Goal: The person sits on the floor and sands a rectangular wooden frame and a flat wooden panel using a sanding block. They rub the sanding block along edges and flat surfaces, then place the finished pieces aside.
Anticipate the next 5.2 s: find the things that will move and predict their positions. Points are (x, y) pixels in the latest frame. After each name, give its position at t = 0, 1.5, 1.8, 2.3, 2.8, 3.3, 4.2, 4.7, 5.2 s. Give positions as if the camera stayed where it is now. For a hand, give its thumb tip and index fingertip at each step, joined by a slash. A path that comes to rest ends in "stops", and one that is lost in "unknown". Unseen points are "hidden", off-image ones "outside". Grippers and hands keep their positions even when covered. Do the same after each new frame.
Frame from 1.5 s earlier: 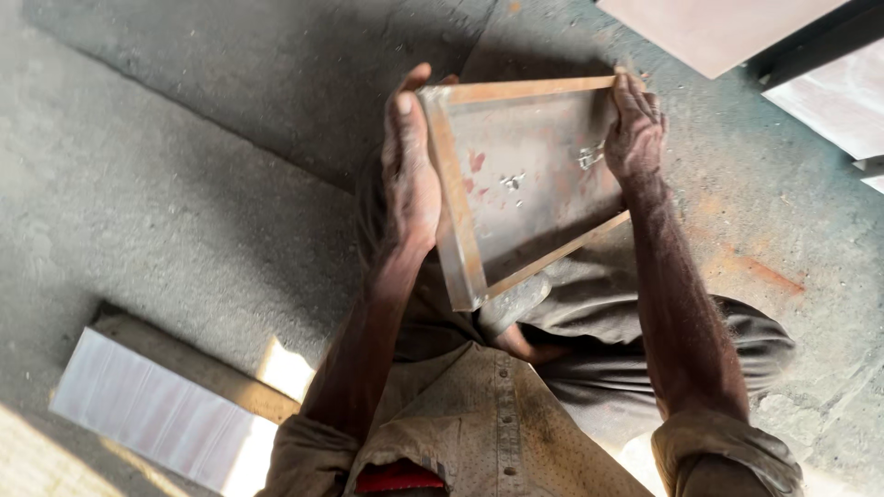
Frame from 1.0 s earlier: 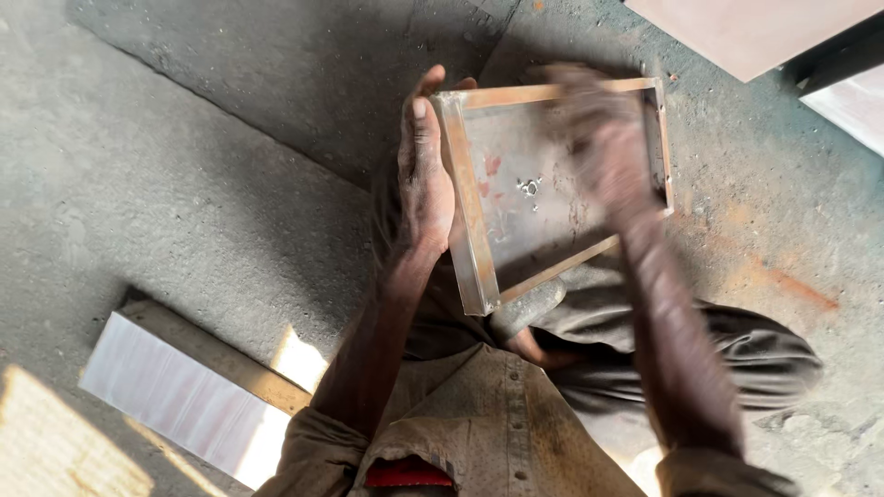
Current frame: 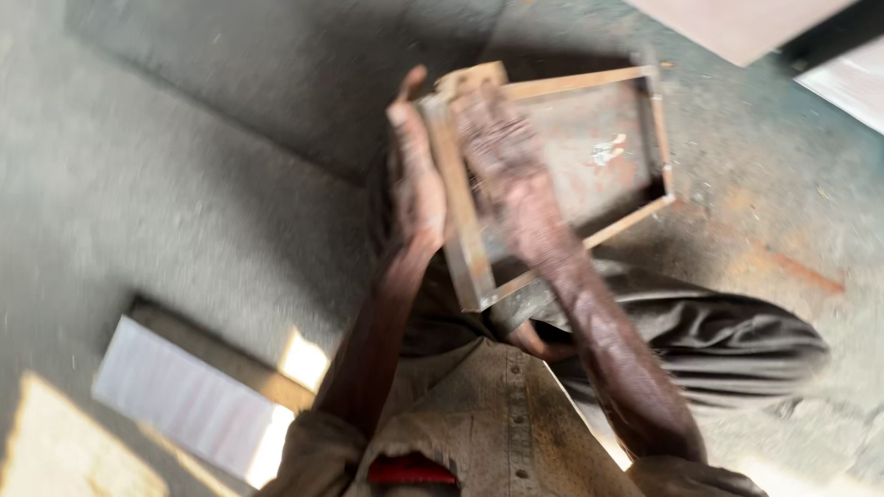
rusty rectangular rimmed panel: (555, 177) (546, 177) (547, 179) (547, 179) (553, 187) (738, 280) (771, 295) (767, 287) (786, 297)
folded brown sandpaper: (472, 88) (497, 105) (533, 102) (618, 87) (658, 115) (681, 274) (517, 333) (551, 317) (591, 297)
left hand: (389, 120)/(424, 72) (390, 112)/(431, 77) (389, 118)/(428, 87) (389, 116)/(427, 85) (465, 128)/(440, 78) (656, 305)/(714, 247) (684, 325)/(774, 286) (700, 296)/(779, 241) (704, 319)/(790, 256)
right hand: (517, 137)/(502, 94) (521, 141)/(511, 109) (578, 135)/(554, 89) (593, 113)/(586, 77) (676, 144)/(655, 122) (684, 300)/(674, 270) (533, 325)/(533, 301) (549, 307)/(546, 288) (562, 303)/(548, 280)

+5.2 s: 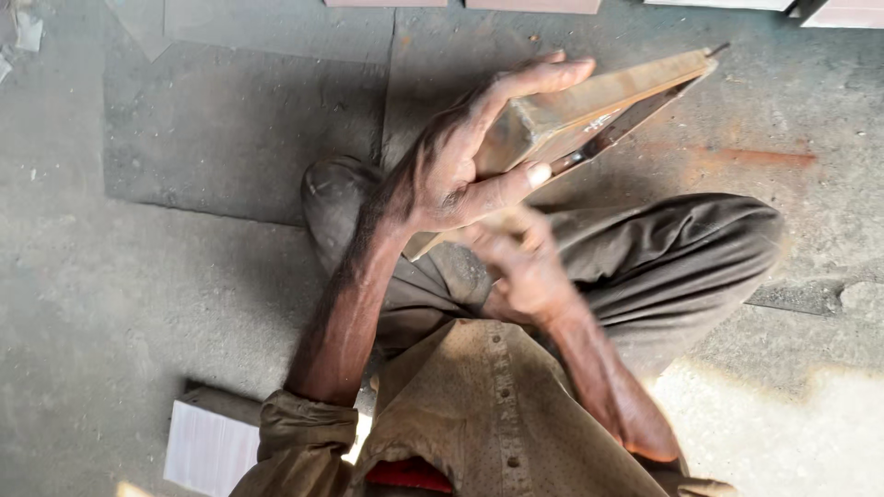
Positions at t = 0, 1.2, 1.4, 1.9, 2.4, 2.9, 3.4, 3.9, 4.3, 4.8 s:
rusty rectangular rimmed panel: (580, 121) (582, 162) (583, 157) (568, 142) (563, 141) (582, 135) (579, 131) (566, 143) (562, 137) (571, 144)
folded brown sandpaper: (508, 224) (639, 139) (646, 129) (611, 160) (610, 173) (560, 226) (592, 220) (616, 212) (655, 203) (602, 153)
left hand: (542, 175)/(553, 85) (496, 220)/(515, 152) (487, 218)/(499, 150) (477, 180)/(467, 107) (498, 160)/(489, 83) (533, 154)/(527, 73) (559, 149)/(538, 65) (517, 144)/(509, 66) (503, 154)/(496, 75) (493, 192)/(492, 118)
right hand: (479, 235)/(470, 225) (674, 130)/(651, 108) (667, 127)/(652, 106) (612, 171)/(628, 143) (610, 184)/(609, 154) (565, 240)/(549, 207) (591, 232)/(582, 199) (624, 228)/(625, 201) (655, 216)/(663, 183) (632, 161)/(623, 138)

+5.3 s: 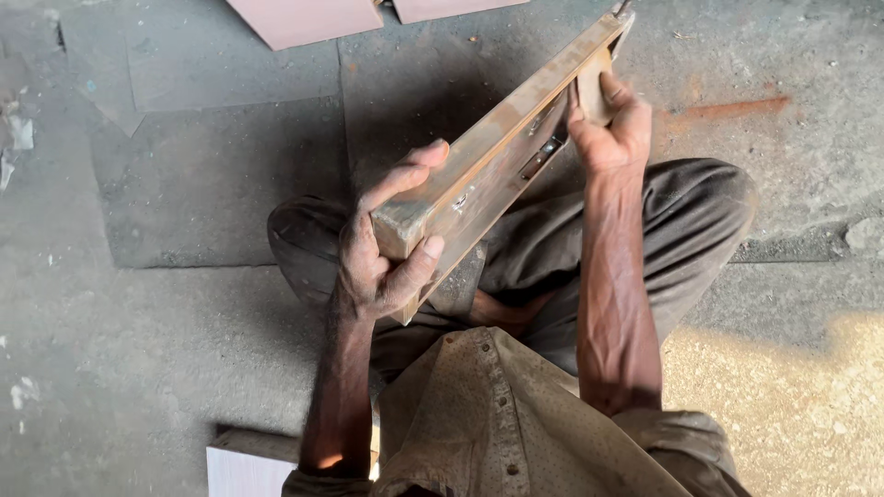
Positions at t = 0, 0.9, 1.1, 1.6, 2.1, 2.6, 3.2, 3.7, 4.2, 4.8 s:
rusty rectangular rimmed panel: (497, 159) (507, 158) (497, 152) (491, 146) (452, 154) (444, 166) (450, 167) (435, 157) stops
folded brown sandpaper: (594, 88) (473, 281) (502, 260) (567, 212) (623, 170) (550, 106) (561, 69) (492, 123) (547, 57) (543, 112)
left hand: (434, 234)/(416, 170) (466, 227)/(452, 162) (478, 217)/(465, 141) (470, 221)/(452, 148) (408, 191)/(381, 131) (375, 229)/(344, 174) (381, 240)/(347, 181) (362, 211)/(330, 154) (357, 207)/(327, 149) (352, 204)/(321, 148)
right hand: (609, 77)/(595, 66) (455, 272)/(441, 255) (485, 282)/(448, 258) (519, 238)/(482, 226) (630, 178)/(633, 152) (541, 107)/(554, 88) (546, 87)/(561, 69) (508, 114)/(498, 77) (530, 76)/(549, 44) (529, 118)/(542, 118)

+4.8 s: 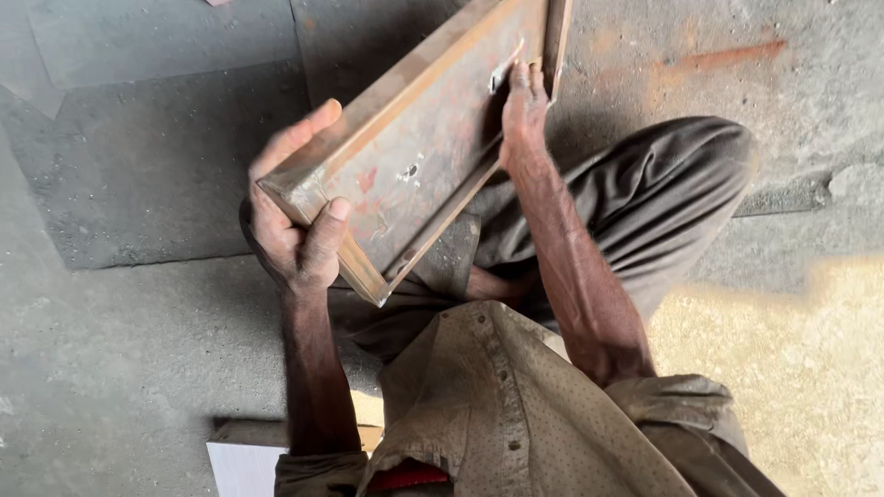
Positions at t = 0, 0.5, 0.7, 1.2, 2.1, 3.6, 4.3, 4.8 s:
rusty rectangular rimmed panel: (435, 131) (433, 131) (435, 121) (429, 119) (426, 107) (416, 89) (418, 85) (429, 83)
folded brown sandpaper: (530, 66) (503, 77) (493, 93) (505, 50) (498, 49) hidden (390, 149) (391, 148)
left hand: (344, 197)/(301, 134) (325, 192)/(278, 127) (322, 185)/(274, 118) (314, 168)/(260, 92) (321, 145)/(276, 72) (322, 98)/(292, 55) (322, 64)/(313, 72) (322, 56)/(315, 69)
right hand: (516, 74)/(528, 72) (509, 72)/(526, 69) (501, 69)/(514, 62) (489, 74)/(508, 40) (498, 70)/(521, 30) (422, 93)/(397, 42) (405, 146)/(359, 126) (400, 164)/(365, 132)

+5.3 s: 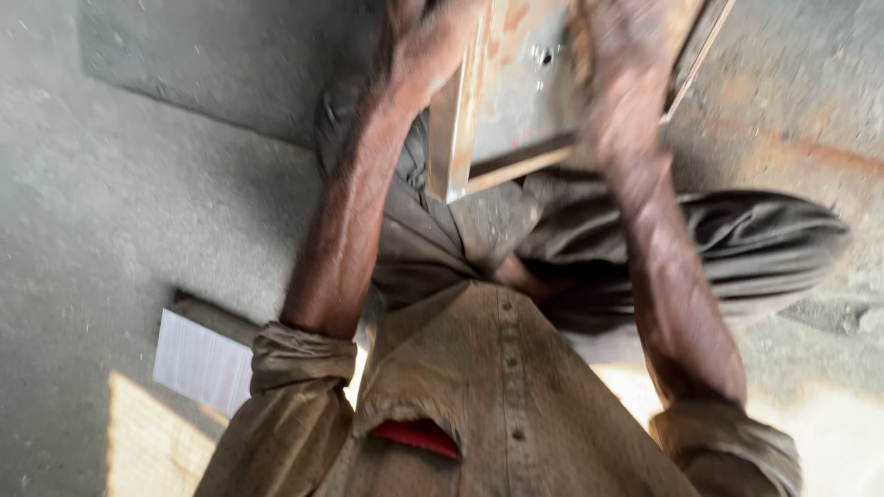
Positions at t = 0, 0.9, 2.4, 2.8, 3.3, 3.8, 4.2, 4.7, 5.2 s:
rusty rectangular rimmed panel: (577, 55) (577, 62) (584, 64) (592, 70) (584, 69) (594, 72) (620, 89) (625, 102) (601, 81)
folded brown sandpaper: (583, 48) (616, 126) (591, 86) (595, 85) (582, 82) (668, 34) (627, 59) (575, 91) (525, 122)
right hand: (552, 65)/(553, 33) (602, 160)/(603, 164) (589, 124)/(599, 96) (585, 128)/(601, 93) (577, 102)/(592, 51) (636, 36)/outside (663, 2)/outside (690, 22)/outside (519, 121)/(543, 61)

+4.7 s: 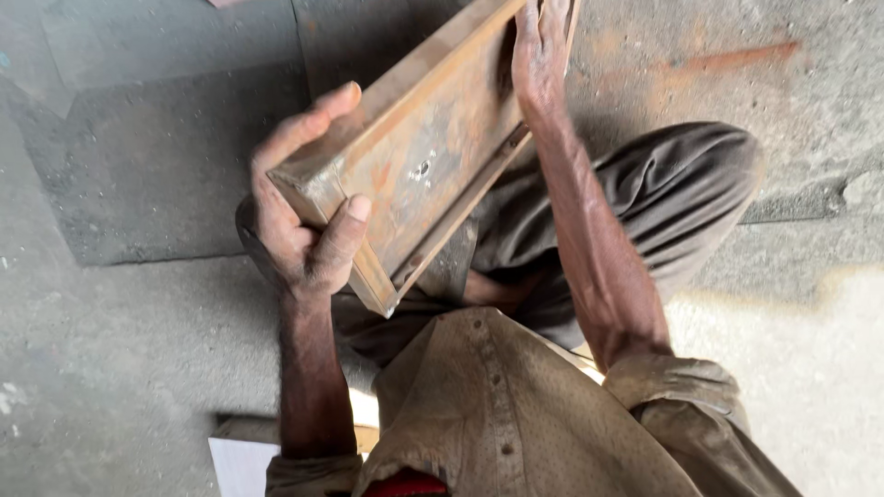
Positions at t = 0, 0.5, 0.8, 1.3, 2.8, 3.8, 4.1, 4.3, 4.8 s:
rusty rectangular rimmed panel: (442, 135) (417, 126) (419, 120) (427, 134) (432, 130) (414, 121) (422, 109) stops
folded brown sandpaper: (450, 113) (418, 157) (459, 96) hidden (532, 28) (416, 115) (373, 147) (382, 178) (391, 150)
left hand: (366, 192)/(321, 119) (357, 153)/(305, 79) (356, 142)/(300, 68) (361, 182)/(314, 106) (334, 165)/(282, 77) (328, 131)/(275, 63) (327, 121)/(301, 83) (317, 93)/(305, 100) (338, 92)/(328, 93)
right hand: (535, 3)/outside (416, 157)/(404, 105) (446, 111)/(425, 68) (546, 3)/outside (518, 38)/(538, 8) (444, 75)/(431, 38) (384, 159)/(349, 129) (407, 239)/(368, 218) (389, 143)/(343, 103)

